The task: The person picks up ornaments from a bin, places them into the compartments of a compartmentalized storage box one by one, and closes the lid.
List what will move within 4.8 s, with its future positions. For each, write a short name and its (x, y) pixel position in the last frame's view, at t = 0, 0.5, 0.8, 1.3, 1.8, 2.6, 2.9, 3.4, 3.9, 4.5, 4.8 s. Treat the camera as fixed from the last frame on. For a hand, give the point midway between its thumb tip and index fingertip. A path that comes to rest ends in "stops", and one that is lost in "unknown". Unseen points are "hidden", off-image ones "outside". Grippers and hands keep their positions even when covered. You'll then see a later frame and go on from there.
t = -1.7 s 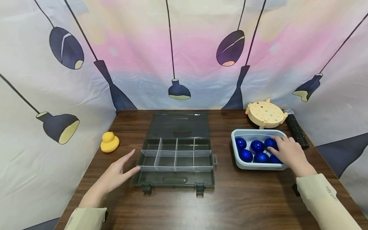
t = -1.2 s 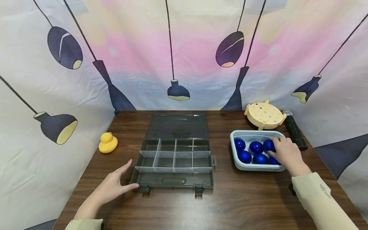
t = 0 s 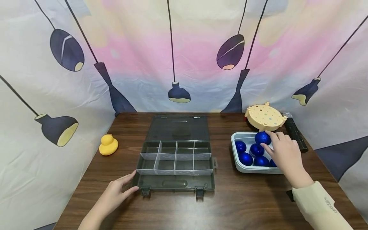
blue glitter ball ornament: (263, 139) (239, 138) (224, 143) (211, 144) (204, 145) (201, 148) (200, 149) (203, 149) stops
right hand: (260, 139) (237, 138) (221, 144) (208, 144) (201, 145) (197, 147) (197, 147) (205, 145) (226, 148) (266, 152) (276, 156)

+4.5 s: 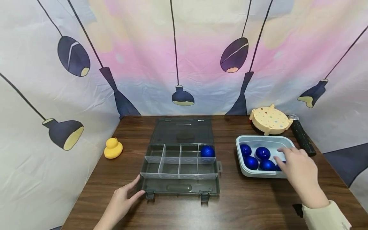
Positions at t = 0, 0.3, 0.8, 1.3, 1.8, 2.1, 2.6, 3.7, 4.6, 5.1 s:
blue glitter ball ornament: (281, 167) (281, 167) (281, 167) (283, 166) (283, 166) (283, 165) (284, 153) (243, 148) (210, 150) (199, 150)
right hand: (273, 155) (282, 160) (281, 165) (281, 165) (280, 166) (281, 165) (279, 154) (239, 148) (206, 149) (194, 149)

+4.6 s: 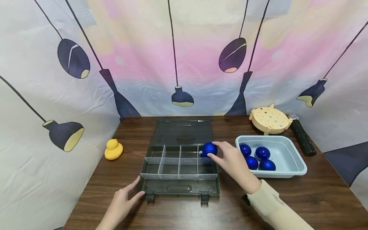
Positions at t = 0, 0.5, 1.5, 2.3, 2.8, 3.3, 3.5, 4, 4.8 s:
blue glitter ball ornament: (209, 150) (198, 150) (190, 152) stops
right hand: (206, 149) (193, 149) (185, 152) (197, 149) (222, 150) (244, 158) (250, 159) (249, 161) (244, 161)

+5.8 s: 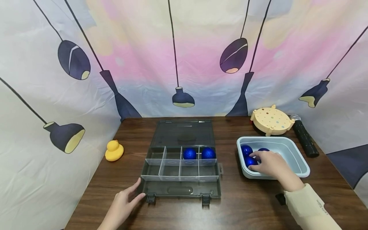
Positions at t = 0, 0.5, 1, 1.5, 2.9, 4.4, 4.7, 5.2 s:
blue satin ball ornament: (251, 163) (252, 154) (243, 148) (226, 148) (181, 148) (172, 154) stops
right hand: (245, 164) (248, 154) (239, 148) (223, 148) (176, 149) (168, 154) (171, 154) (182, 153)

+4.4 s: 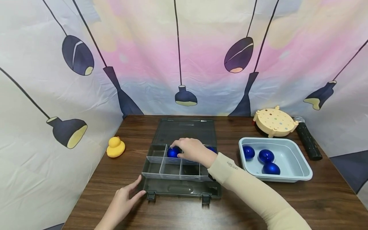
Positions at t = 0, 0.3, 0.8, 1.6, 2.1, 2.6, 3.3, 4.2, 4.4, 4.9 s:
blue satin ball ornament: (271, 169) (271, 169) (271, 169) (271, 169) (271, 169) (271, 169) (270, 169) (270, 161) (266, 157) (248, 155)
right hand: (170, 152) (172, 153) (184, 152) (215, 151) (248, 148) (264, 161) (264, 167) (262, 158) (259, 155) (242, 153)

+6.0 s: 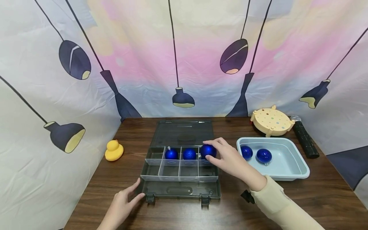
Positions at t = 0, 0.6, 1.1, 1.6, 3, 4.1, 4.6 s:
blue satin ball ornament: (208, 151) (189, 152) (178, 149) (168, 151) (156, 151) stops
right hand: (199, 150) (181, 152) (169, 148) (160, 150) (148, 151) (153, 151) (177, 145)

